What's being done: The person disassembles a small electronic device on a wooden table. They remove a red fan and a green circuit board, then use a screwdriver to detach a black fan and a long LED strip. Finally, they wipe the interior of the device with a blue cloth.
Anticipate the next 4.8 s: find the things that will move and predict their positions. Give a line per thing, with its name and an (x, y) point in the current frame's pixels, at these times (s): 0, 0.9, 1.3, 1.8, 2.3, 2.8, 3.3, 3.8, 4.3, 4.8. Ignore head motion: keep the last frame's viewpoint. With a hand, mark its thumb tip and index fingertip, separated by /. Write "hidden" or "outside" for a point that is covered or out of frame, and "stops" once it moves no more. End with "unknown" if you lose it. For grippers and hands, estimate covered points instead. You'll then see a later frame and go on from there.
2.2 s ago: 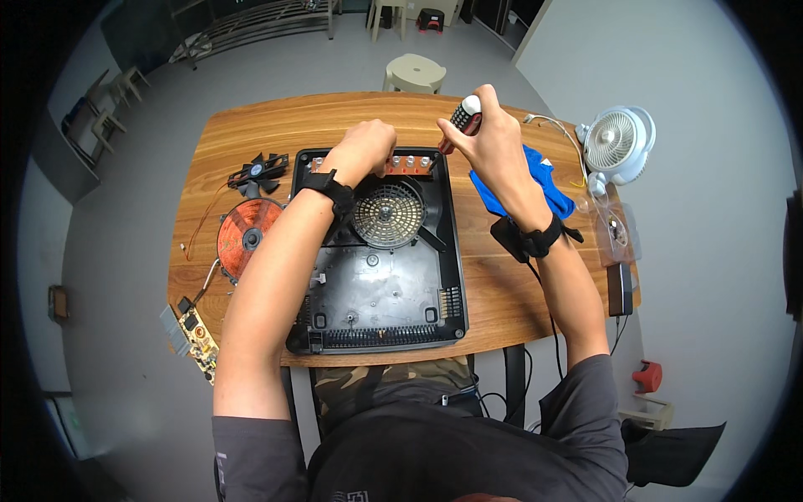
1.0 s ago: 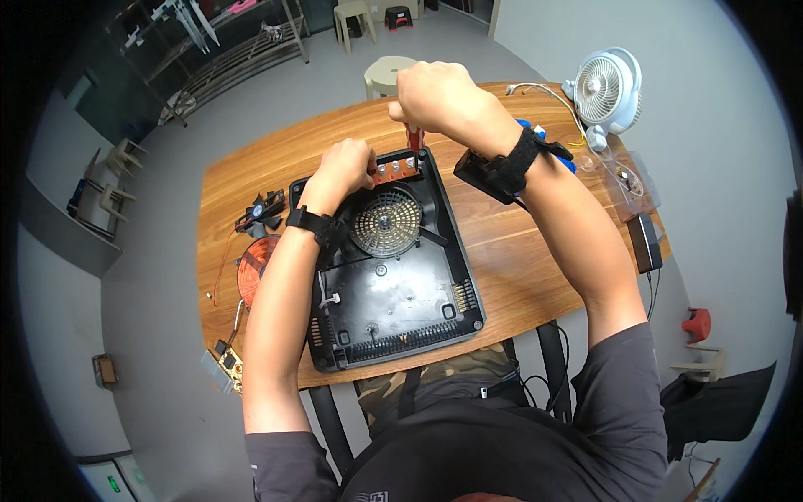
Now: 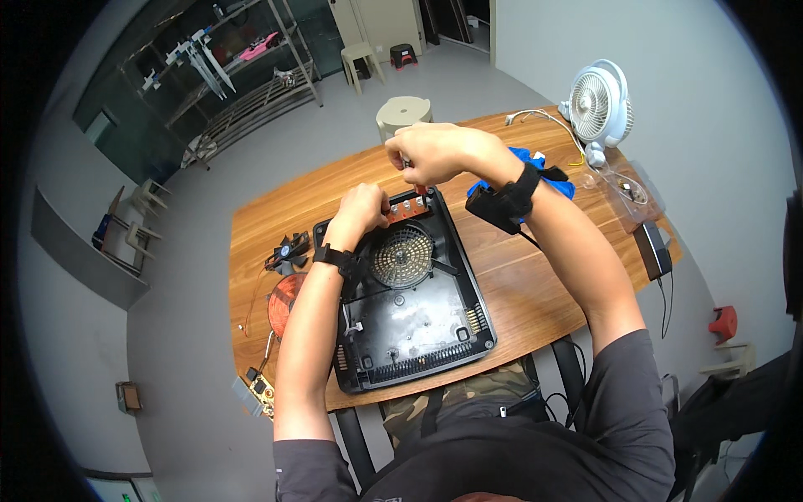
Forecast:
right hand: (406, 166)/(404, 161) (386, 154)/(398, 144) (408, 162)/(406, 152) (393, 160)/(393, 142) (409, 159)/(415, 139) (393, 151)/(399, 146) (397, 163)/(396, 156) (406, 161)/(410, 147) (389, 160)/(405, 143) (410, 161)/(410, 141)

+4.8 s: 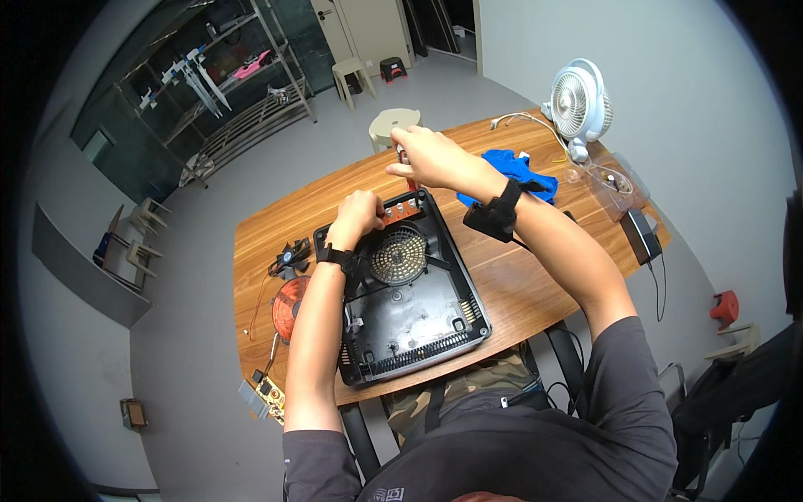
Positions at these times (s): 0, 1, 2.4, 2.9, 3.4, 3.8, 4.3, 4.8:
red and white handled screwdriver: (410, 182) (410, 181) (406, 173) (411, 171) (388, 169) (369, 167) (380, 169) (378, 173)
left hand: (378, 228)/(379, 215) (379, 228)/(379, 214) (378, 229)/(378, 215) (378, 227)/(378, 214) (373, 218)/(371, 209) (337, 219)/(337, 216) (298, 238)/(298, 233) (299, 243)/(297, 238)
right hand: (402, 165)/(402, 147) (395, 165)/(403, 146) (398, 165)/(400, 150) (400, 148)/(406, 137) (380, 146)/(389, 136) (366, 144)/(377, 135) (379, 149)/(388, 139) (377, 153)/(386, 142)

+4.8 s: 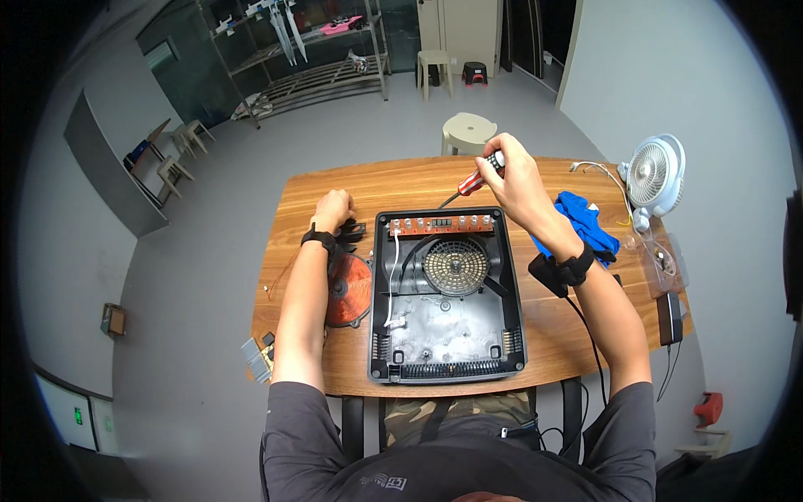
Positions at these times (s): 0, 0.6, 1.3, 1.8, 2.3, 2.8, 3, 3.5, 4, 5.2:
red and white handled screwdriver: (473, 182) (500, 178) (505, 188) (502, 190) (500, 192) (494, 191) (495, 184) (491, 188) (488, 195) (493, 199)
left hand: (350, 216)/(349, 211) (355, 199)/(358, 197) (452, 231)/(456, 216) unknown
right hand: (479, 161)/(490, 154) (510, 159)/(520, 154) (498, 166)/(508, 155) (493, 164)/(504, 154) (491, 164)/(502, 154) (485, 166)/(492, 153) (486, 165)/(486, 152) (482, 158)/(482, 148) (473, 161)/(475, 150) (480, 166)/(483, 154)

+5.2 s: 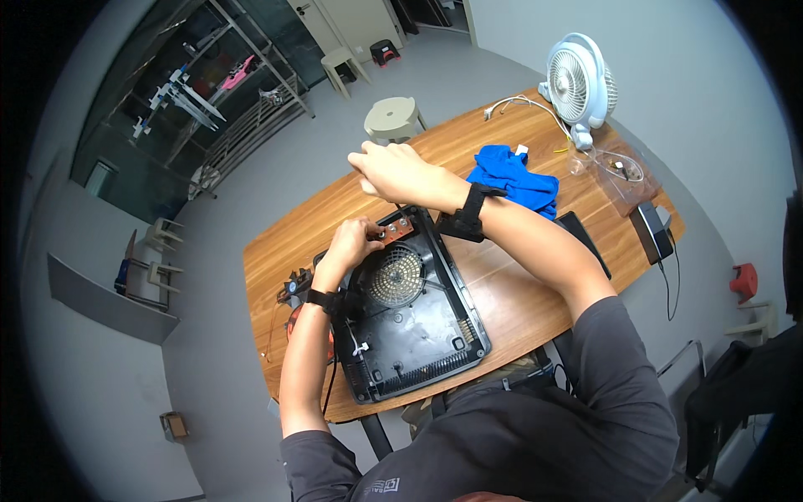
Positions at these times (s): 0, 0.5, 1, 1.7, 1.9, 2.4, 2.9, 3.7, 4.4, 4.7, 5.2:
red and white handled screwdriver: (395, 203) (393, 204) (371, 181) (383, 185) (381, 184) (378, 178) (377, 177) (362, 179) (302, 226) (289, 228) (343, 193)
left hand: (380, 247)/(382, 230) (381, 246)/(381, 230) (382, 246)/(381, 230) (382, 246)/(381, 230) (381, 247)/(381, 231) (380, 246)/(380, 228) (380, 246)/(381, 228) (380, 241)/(377, 230) (342, 244)/(341, 241) (323, 248)/(322, 245) (291, 267)/(290, 265)
right hand: (367, 180)/(366, 167) (362, 181)/(364, 164) (371, 185)/(367, 161) (366, 173)/(369, 155) (371, 175)/(369, 157) (370, 177)/(370, 151) (375, 174)/(375, 146) (358, 171)/(358, 145) (304, 203)/(304, 173) (294, 205)/(296, 175) (342, 162)/(345, 135)

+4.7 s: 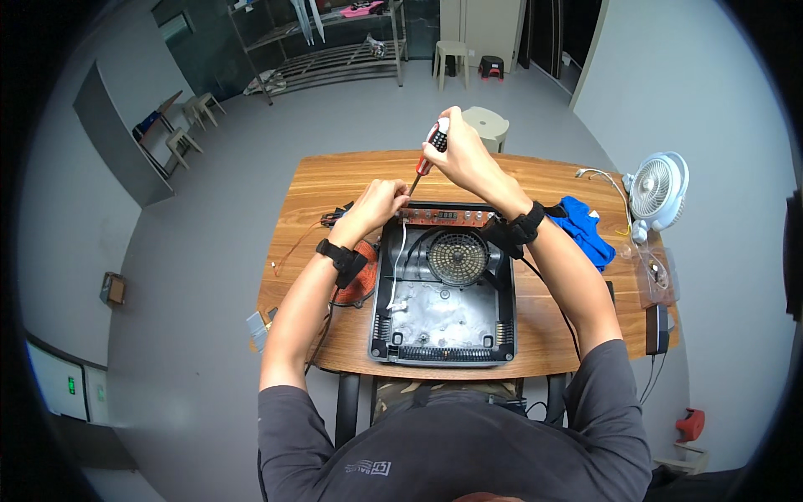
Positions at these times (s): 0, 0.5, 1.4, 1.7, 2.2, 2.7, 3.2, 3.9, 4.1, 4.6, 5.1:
red and white handled screwdriver: (427, 159) (487, 158) (530, 257) (524, 256) stops
long orange LED circuit board: (447, 217) (447, 217) (447, 217) (447, 217) (447, 217) (456, 214) (411, 176) (363, 188) (364, 189) (358, 193) (354, 193)
left hand: (406, 198)/(403, 195) (347, 199)/(346, 197) (359, 195)/(358, 193) (386, 211)/(387, 200) (408, 228)/(411, 210) (414, 219)/(415, 209) (363, 186)/(364, 175) (331, 198)/(332, 190) (335, 201)/(334, 191) (325, 204)/(329, 196) (332, 205)/(330, 183)
right hand: (426, 144)/(442, 122) (493, 139)/(506, 121) (522, 240)/(539, 224) (513, 240)/(531, 223) (505, 224)/(512, 208) (482, 226)/(485, 209) (453, 193)/(456, 173) (523, 250)/(524, 238) (521, 255)/(521, 243) (523, 255)/(519, 249) (517, 257)/(515, 249)

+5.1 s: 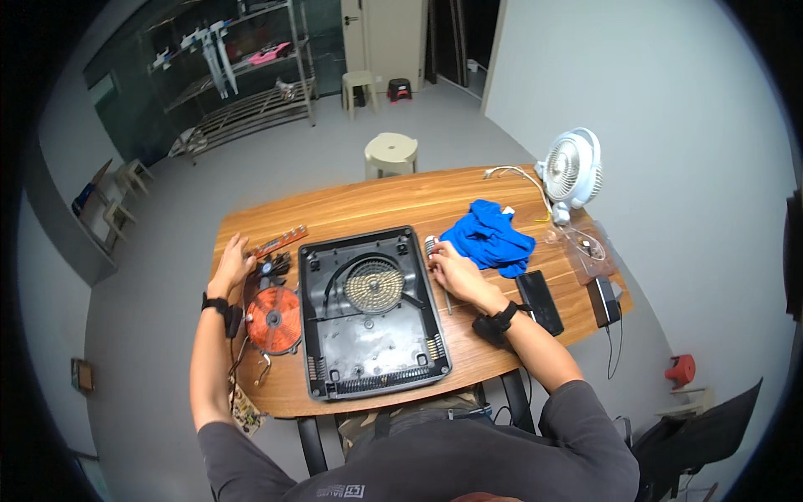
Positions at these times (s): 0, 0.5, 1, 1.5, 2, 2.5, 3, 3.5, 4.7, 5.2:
blue cloth: (488, 237) (482, 239) (468, 225) (438, 248) (444, 248) (447, 245) (452, 245) (453, 246) (434, 247) (416, 244)
left hand: (254, 261)/(248, 240) (340, 352)/(359, 287) (344, 353)/(368, 290) (345, 354)/(370, 290) unknown
right hand: (436, 271)/(432, 264) (479, 226)/(484, 204) (456, 184)/(458, 177) (407, 260)/(392, 244) (404, 262)/(396, 250) (396, 251)/(396, 237) (395, 251)/(396, 235) (399, 248)/(395, 233) (393, 234)/(395, 228) (365, 254)/(364, 251)

